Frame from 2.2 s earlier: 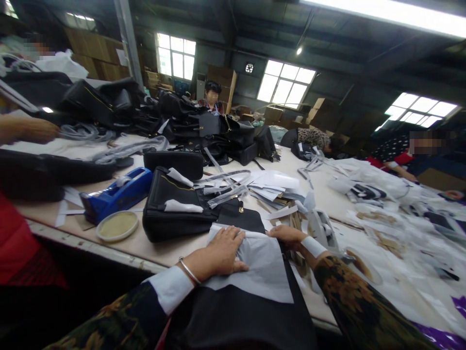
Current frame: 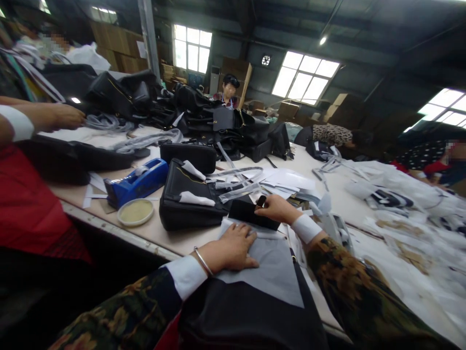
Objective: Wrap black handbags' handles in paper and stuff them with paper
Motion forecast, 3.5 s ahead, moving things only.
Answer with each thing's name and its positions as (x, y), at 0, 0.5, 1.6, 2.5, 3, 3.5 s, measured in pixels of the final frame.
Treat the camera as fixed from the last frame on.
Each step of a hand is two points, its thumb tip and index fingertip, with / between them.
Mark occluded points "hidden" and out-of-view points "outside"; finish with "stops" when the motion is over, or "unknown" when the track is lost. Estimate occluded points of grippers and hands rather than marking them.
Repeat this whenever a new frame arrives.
black handbag with buckle flap: (251, 292) (251, 300) (254, 309) (250, 310) (248, 313) (247, 303)
white tissue paper sheet: (261, 261) (250, 276) (243, 279) (238, 276) (238, 273) (234, 276)
left hand: (259, 267)/(258, 236) (259, 270)/(263, 254) (227, 260)/(223, 243) (225, 262)/(221, 240) (227, 249)/(218, 240) (246, 248)/(236, 245)
right hand: (257, 211)/(259, 208) (258, 253)/(253, 251) (255, 256)/(254, 259) (247, 268)/(244, 266) (252, 279)/(246, 261) (253, 294)/(248, 261)

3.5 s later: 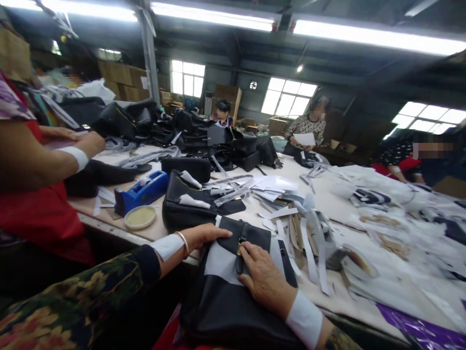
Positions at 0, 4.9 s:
black handbag with gold zipper: (193, 202) (212, 212)
white wrapping paper piece: (194, 201) (217, 207)
left hand: (236, 236)/(229, 239) (194, 206)/(193, 207)
right hand: (244, 277)/(239, 250) (289, 289)/(284, 281)

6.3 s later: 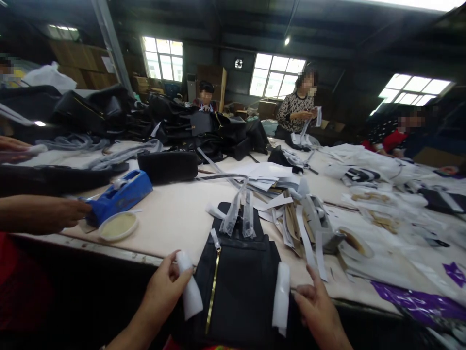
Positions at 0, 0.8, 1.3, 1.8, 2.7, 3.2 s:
black handbag with gold zipper: (239, 287) (249, 264) stops
white wrapping paper piece: (189, 285) (203, 289) (198, 275) (198, 283) stops
white wrapping paper piece: (278, 296) (284, 307) (288, 305) (288, 301) hidden hidden
plastic-sleeved black strap: (232, 209) (233, 208) (233, 208) (233, 208) (233, 214) (240, 201)
left hand: (189, 265)/(183, 250) (220, 259)/(223, 254) (211, 229)/(209, 230) (206, 228)/(204, 228) (242, 197)/(237, 201) (223, 183)/(236, 193)

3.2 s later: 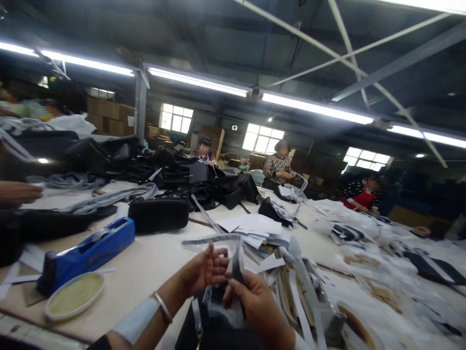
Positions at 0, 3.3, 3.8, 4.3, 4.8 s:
plastic-sleeved black strap: (233, 267) (242, 277) (235, 297) (224, 299) (235, 301)
left hand: (217, 246)/(229, 257) (249, 277)/(249, 289) (241, 276)/(245, 286) (225, 203)/(232, 206) unknown
right hand: (230, 280)/(227, 292) (253, 264)/(239, 267) (235, 303)/(231, 329) outside (229, 348)/outside

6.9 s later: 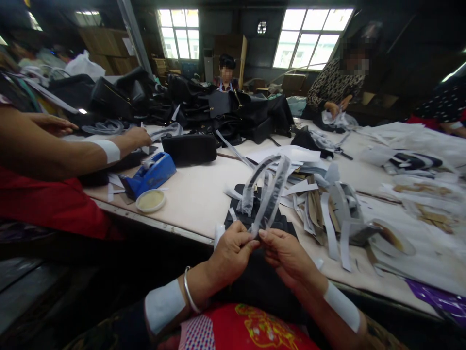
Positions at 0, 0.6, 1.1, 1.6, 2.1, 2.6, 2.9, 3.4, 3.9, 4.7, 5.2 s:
plastic-sleeved black strap: (268, 196) (260, 201) (241, 206) (271, 211) (257, 217) (267, 228) (263, 220) (257, 228) (252, 222) (250, 227) (246, 228)
left hand: (257, 242)/(256, 255) (260, 239)/(260, 243) (255, 232)/(246, 245) (257, 241)/(257, 253) (259, 243)/(260, 248) (266, 257)/(261, 259) (260, 249)/(262, 254) (259, 271)/(258, 272) (257, 248)/(254, 254) (259, 245)/(256, 247) (251, 229)/(240, 242)
right hand: (260, 233)/(265, 245) (258, 243)/(252, 242) (258, 247)/(254, 254) (258, 237)/(255, 247) (259, 247)/(256, 254) (266, 260)/(257, 259) (261, 261)/(254, 262) (258, 255)/(257, 261) (258, 259)/(254, 262) (255, 247)/(257, 256) (246, 245)/(251, 251)

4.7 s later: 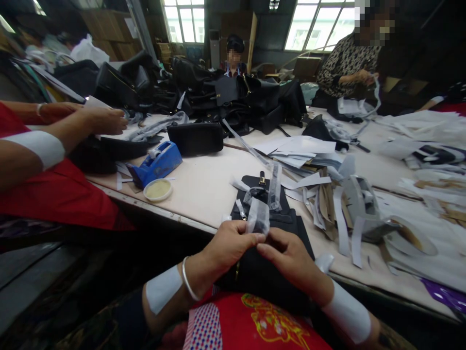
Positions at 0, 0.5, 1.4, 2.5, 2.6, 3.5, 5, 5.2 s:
white wrapping paper piece: (226, 225) (226, 225) (228, 240) (249, 244) (249, 244) (258, 226) hidden (243, 229)
plastic-sleeved black strap: (258, 219) (253, 219) (254, 223) (253, 229) (252, 229) (256, 229) hidden (248, 238)
brown tape strip: hidden hidden hidden hidden hidden hidden (340, 217) (273, 239)
left hand: (268, 238)/(263, 239) (260, 220)/(248, 233) (232, 243)/(220, 251) (250, 237)/(248, 237) (251, 236)/(250, 241) (256, 233)/(248, 244) unknown
right hand: (262, 239)/(264, 248) (253, 236)/(258, 243) (252, 234)/(253, 241) (246, 240)/(247, 252) (246, 240)/(247, 253) (260, 242)/(259, 240) (348, 228)/(339, 237) (291, 246)/(287, 256)

